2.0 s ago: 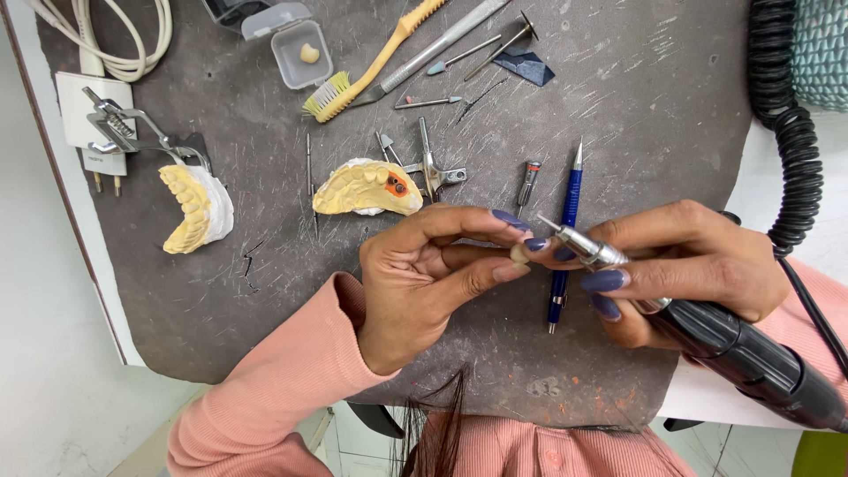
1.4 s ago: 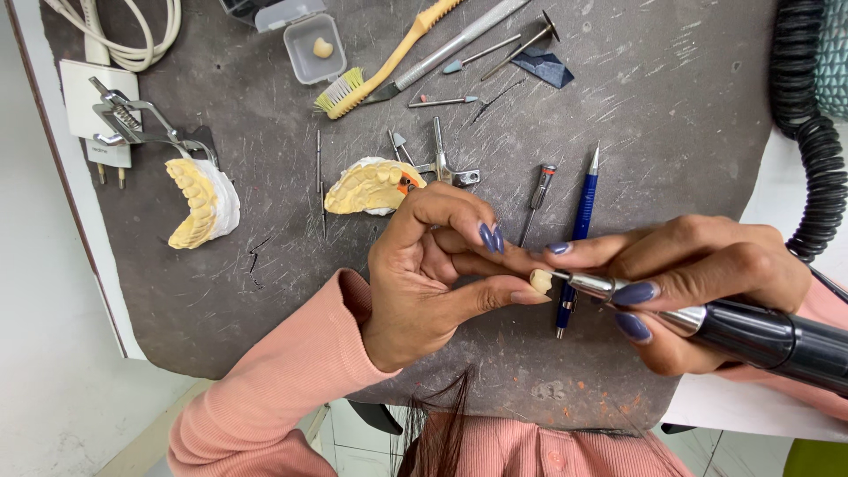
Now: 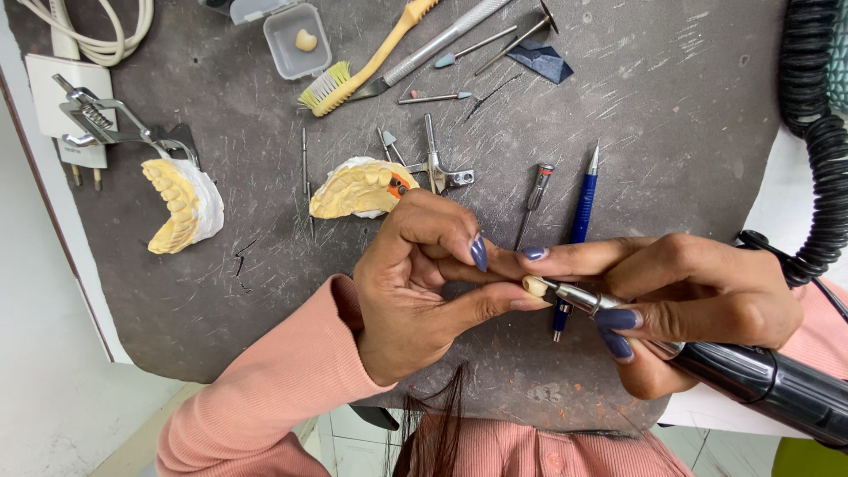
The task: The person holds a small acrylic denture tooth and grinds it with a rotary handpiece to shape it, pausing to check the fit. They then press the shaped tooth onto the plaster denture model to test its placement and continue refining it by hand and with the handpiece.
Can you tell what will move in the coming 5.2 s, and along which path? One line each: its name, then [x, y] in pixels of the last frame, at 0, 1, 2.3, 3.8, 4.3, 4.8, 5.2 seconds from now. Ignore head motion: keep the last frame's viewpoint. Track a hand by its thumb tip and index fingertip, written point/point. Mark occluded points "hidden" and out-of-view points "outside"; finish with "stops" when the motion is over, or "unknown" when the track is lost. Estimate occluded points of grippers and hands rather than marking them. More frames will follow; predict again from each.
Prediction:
small acrylic denture tooth: [534, 285] [534, 282] [521, 272] hidden hidden hidden hidden
black rotary handpiece: [722, 364] [720, 367] [645, 162] [594, 247] hidden hidden hidden
thin metal bur: [549, 284] [546, 281] [641, 342] hidden hidden hidden hidden
left hand: [513, 286]/[464, 245] [512, 286]/[463, 245] [523, 278]/[532, 257] [407, 252]/[384, 237] [821, 332]/outside outside outside
right hand: [604, 322]/[634, 311] [593, 324]/[623, 308] [599, 251]/[626, 170] [479, 373]/[473, 359] outside unknown

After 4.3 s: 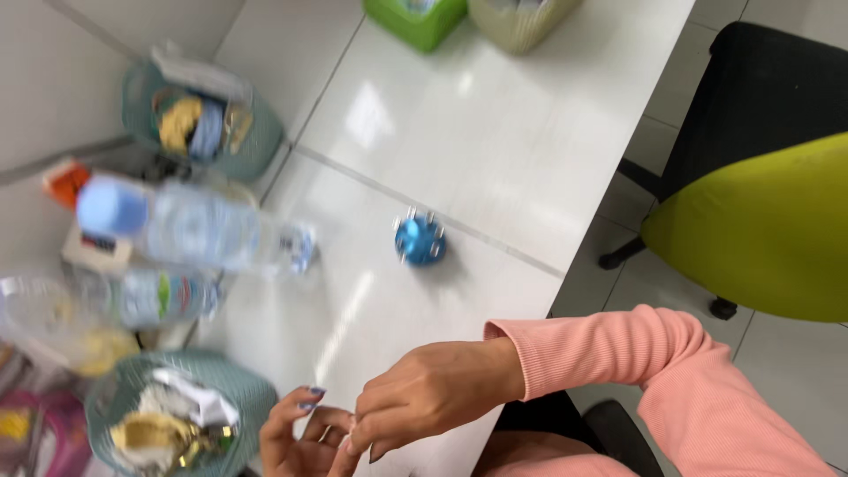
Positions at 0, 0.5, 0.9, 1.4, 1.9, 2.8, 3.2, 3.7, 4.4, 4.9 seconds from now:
left hand: [358, 437]/[313, 413] [539, 113]/[537, 100] [682, 95]/[697, 117] outside outside outside outside outside outside outside
right hand: [376, 460]/[359, 446] [653, 81]/[653, 41] outside unknown

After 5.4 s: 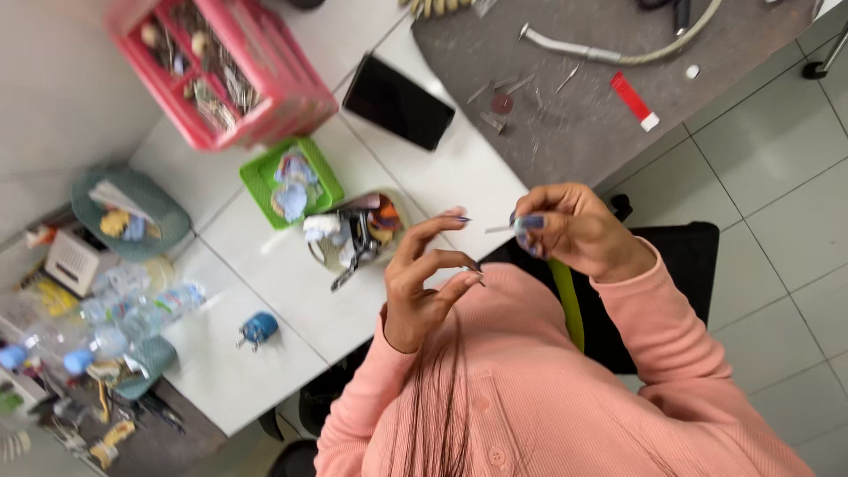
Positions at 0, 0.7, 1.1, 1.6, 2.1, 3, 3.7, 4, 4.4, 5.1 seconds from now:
small acrylic denture tooth: hidden hidden outside outside hidden hidden [148, 428] [154, 429] stops
black rotary handpiece: hidden hidden hidden hidden [120, 413] [120, 413] [120, 413] [142, 404] [127, 396] outside
thin metal bur: hidden hidden hidden hidden hidden [172, 415] hidden hidden hidden outside
blue cylinder-tip polishing bur: [477, 280] outside outside outside [156, 441] [169, 422] [149, 441] stops
blue wheel-tip polishing bur: [507, 228] [387, 406] outside outside [158, 415] [192, 397] [144, 434] stops
left hand: [480, 272]/[470, 261] outside/[371, 464] outside outside [143, 442]/[144, 434] [166, 424]/[165, 419] [151, 441]/[133, 441] [151, 444]/[137, 448] [143, 441]/[134, 445] outside
right hand: [531, 211]/[517, 207] [383, 441]/[350, 410] outside outside [166, 422]/[158, 423] [201, 401]/[196, 398] [151, 430]/[137, 432] [161, 401]/[151, 402] [152, 389]/[129, 398] [166, 448]/[158, 450]

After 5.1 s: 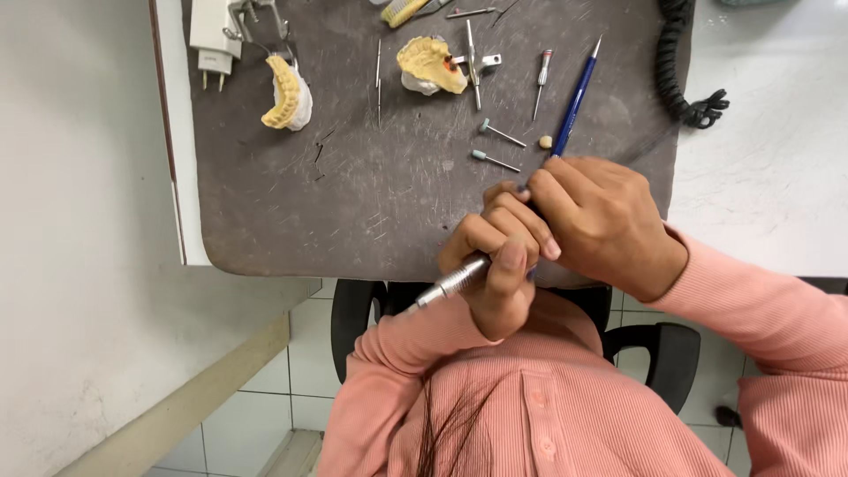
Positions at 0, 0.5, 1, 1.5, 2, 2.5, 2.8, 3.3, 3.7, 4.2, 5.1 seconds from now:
black rotary handpiece: [523, 232] [555, 209] [617, 208] [626, 210] [620, 220] [619, 224] [610, 240] [599, 279] [562, 279] [515, 263] [534, 247]
thin metal bur: [405, 311] [465, 141] [433, 152] [408, 161] stops
blue cylinder-tip polishing bur: [494, 160] [494, 160] [494, 160] [502, 163] [520, 172] [518, 176] [513, 198] [515, 279] [454, 235] [405, 219] [436, 183]
left hand: [519, 242]/[515, 253] [506, 181]/[525, 196] [415, 147]/[407, 131] [474, 188]/[491, 160] [476, 206]/[504, 175] [473, 206]/[506, 182] [484, 241]/[517, 217] [506, 287]/[509, 277] [530, 308]/[550, 253] [505, 289]/[507, 241] [500, 254]/[519, 224]
right hand: [522, 206]/[539, 192] [543, 272]/[541, 249] [594, 258]/[573, 229] [605, 251]/[599, 225] [601, 263]/[600, 240] [605, 267]/[599, 242] [599, 280]/[599, 257] [580, 312]/[581, 298] [540, 334]/[514, 298] [496, 301]/[494, 285] [510, 284]/[502, 253]

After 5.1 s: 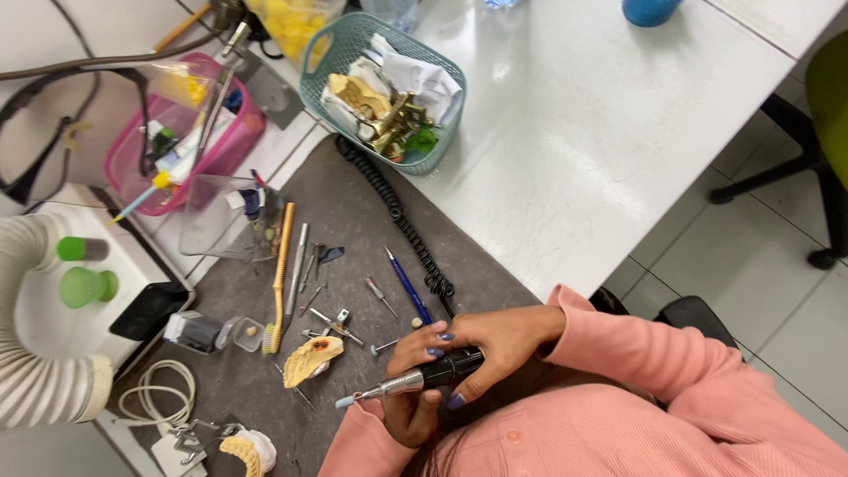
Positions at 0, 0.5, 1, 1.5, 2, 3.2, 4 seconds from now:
small acrylic denture tooth: [416, 322] [416, 322] [416, 322] [416, 322] hidden [412, 310] [382, 331]
black rotary handpiece: [445, 370] [418, 376] [431, 367] [423, 363] [408, 329] [425, 222] [409, 210]
blue cylinder-tip polishing bur: [347, 400] [322, 397] [332, 384] [328, 392] [312, 442] [326, 224] [316, 214]
left hand: [436, 391]/[430, 358] [418, 392]/[411, 364] [416, 386]/[406, 333] [377, 401]/[328, 362] [380, 389]/[356, 392] [404, 319]/[397, 310] [365, 338]/[373, 327]
right hand: [466, 401]/[446, 380] [433, 395]/[429, 374] [439, 388]/[419, 359] [434, 374]/[418, 341] [471, 411]/[407, 333] [376, 234]/[371, 221] [360, 224]/[345, 210]

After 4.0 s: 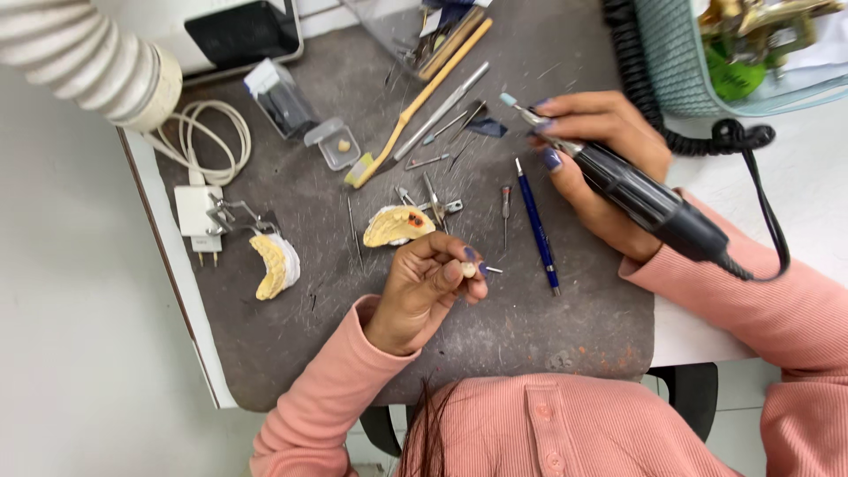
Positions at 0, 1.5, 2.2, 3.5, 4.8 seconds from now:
small acrylic denture tooth: [468, 269] [473, 309] [469, 324] [463, 324] [436, 300]
black rotary handpiece: [632, 192] [594, 207] [621, 210] [622, 309] [625, 344]
blue cylinder-tip polishing bur: [511, 102] [516, 128] [529, 152] [518, 244] [511, 275]
left hand: [453, 269]/[463, 261] [464, 303]/[473, 285] [463, 318]/[486, 295] [464, 317]/[478, 297] [425, 281]/[438, 305]
right hand: [551, 156]/[553, 127] [530, 172]/[537, 158] [555, 183]/[554, 169] [551, 299]/[540, 268] [549, 321]/[544, 310]

